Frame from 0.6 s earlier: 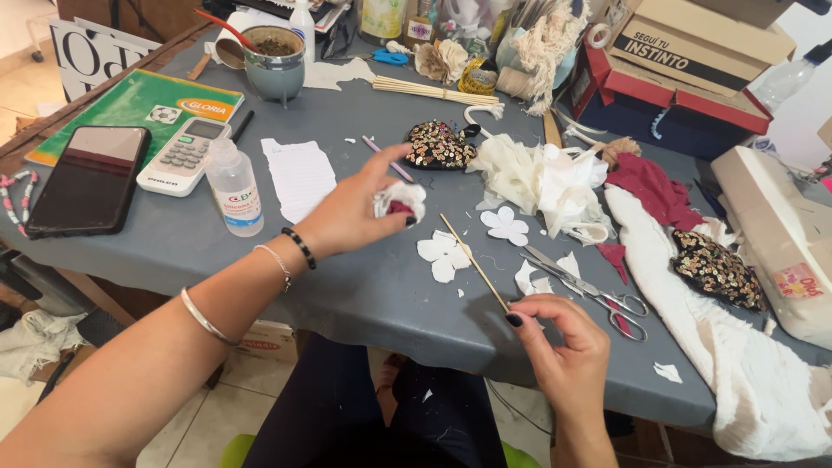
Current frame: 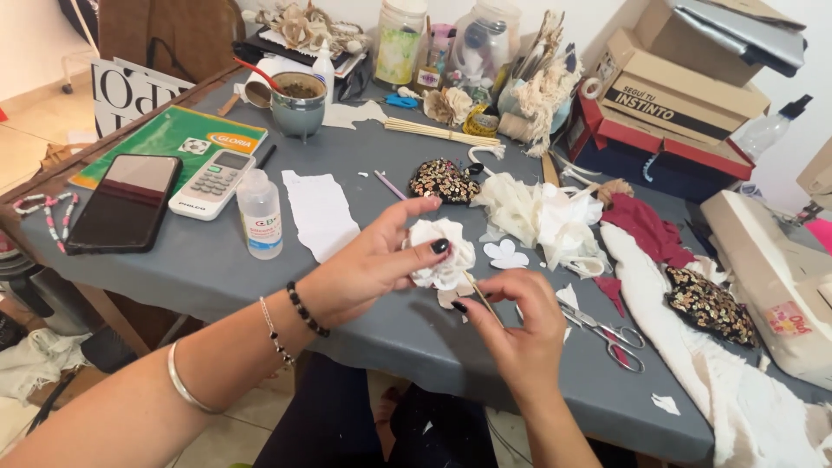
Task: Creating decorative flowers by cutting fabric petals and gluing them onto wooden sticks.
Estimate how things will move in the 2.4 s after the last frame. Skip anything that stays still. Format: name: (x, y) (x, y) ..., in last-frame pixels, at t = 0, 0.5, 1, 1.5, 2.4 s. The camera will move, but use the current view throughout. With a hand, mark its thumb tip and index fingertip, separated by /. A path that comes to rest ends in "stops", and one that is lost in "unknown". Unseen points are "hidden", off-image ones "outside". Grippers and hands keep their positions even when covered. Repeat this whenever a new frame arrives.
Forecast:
white fabric flower with maroon center: (439, 254) (439, 260) (439, 259) (419, 233) (421, 235)
left hand: (443, 248)/(443, 207) (445, 259)/(444, 213) (447, 258)/(444, 217) (423, 240)/(427, 198) (448, 398)/(465, 304)
right hand: (465, 301)/(483, 289) (455, 296)/(464, 289) (447, 300)/(450, 296) (457, 325)/(476, 327) (587, 400)/(548, 318)

